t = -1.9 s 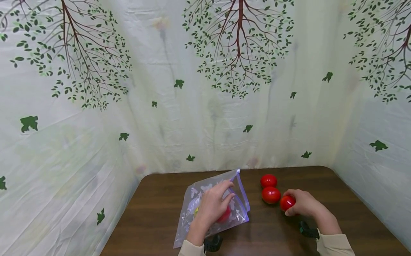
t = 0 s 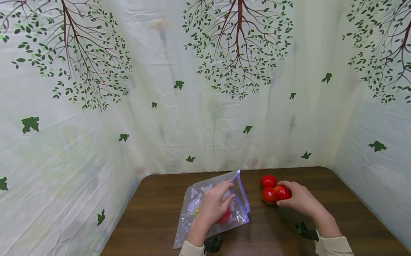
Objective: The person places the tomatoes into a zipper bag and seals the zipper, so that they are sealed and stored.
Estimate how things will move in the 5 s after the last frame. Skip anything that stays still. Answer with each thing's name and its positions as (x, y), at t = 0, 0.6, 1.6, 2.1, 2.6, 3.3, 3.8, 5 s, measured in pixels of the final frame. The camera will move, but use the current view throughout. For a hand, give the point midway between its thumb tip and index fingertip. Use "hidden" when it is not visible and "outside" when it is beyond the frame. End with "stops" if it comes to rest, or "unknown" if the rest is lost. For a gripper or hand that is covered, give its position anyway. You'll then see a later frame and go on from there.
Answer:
red tomato: (282, 194) (277, 193) (269, 192) (265, 191) (258, 192) (252, 194) (247, 196) (239, 204)
right hand: (271, 195) (266, 193) (258, 191) (254, 191) (247, 191) (242, 193) (238, 195) (235, 197)

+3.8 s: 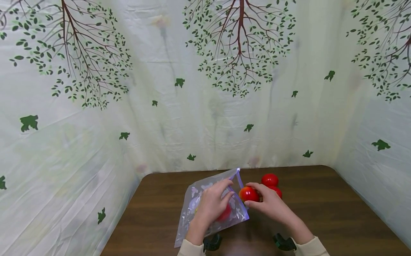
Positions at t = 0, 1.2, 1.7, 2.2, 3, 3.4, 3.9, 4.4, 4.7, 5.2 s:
red tomato: (249, 196) (240, 203) (233, 206) (230, 208) (225, 213) stops
right hand: (239, 194) (236, 196) (233, 196) (233, 197) (229, 199) (230, 198) (233, 196) (240, 191) (245, 188) (253, 185)

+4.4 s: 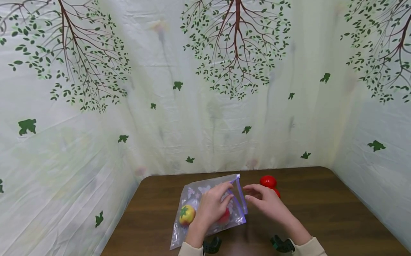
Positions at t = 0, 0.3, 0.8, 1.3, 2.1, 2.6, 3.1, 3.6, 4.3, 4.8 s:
right hand: (238, 193) (243, 190) (251, 186) (256, 186) (260, 189) (260, 192) stops

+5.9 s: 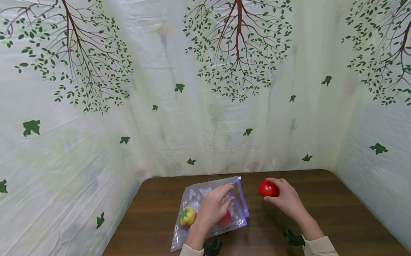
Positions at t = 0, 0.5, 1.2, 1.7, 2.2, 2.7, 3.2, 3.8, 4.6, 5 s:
red tomato: (268, 189) (265, 189) (256, 192) (246, 196) (242, 198) (227, 202) (201, 200) stops
right hand: (259, 189) (256, 188) (246, 191) (238, 194) (234, 195) (231, 194) (232, 193) (240, 191) (248, 187) (252, 185)

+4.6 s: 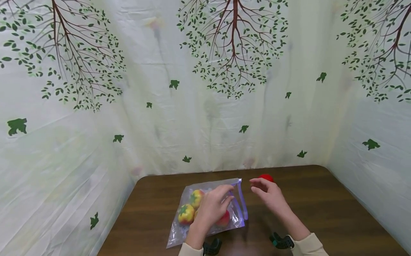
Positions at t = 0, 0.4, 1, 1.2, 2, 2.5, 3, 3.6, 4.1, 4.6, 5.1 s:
red tomato: (266, 181) (266, 181) (266, 181) (265, 182) (264, 182) (264, 182) (264, 181) (261, 178) (259, 179) (259, 182) (258, 186)
right hand: (244, 184) (249, 182) (256, 177) (256, 175) (254, 178) (255, 180) (255, 180) (252, 177) (249, 178) (250, 181) (249, 184)

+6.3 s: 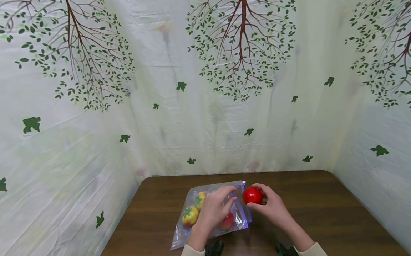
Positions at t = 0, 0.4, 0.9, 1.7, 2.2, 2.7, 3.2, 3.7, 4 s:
red tomato: (252, 196) (247, 198) (243, 199) (230, 204) hidden hidden hidden hidden hidden
right hand: (243, 195) (240, 196) (236, 197) (234, 196) (233, 198) (243, 192) (243, 187) (240, 185) (239, 186)

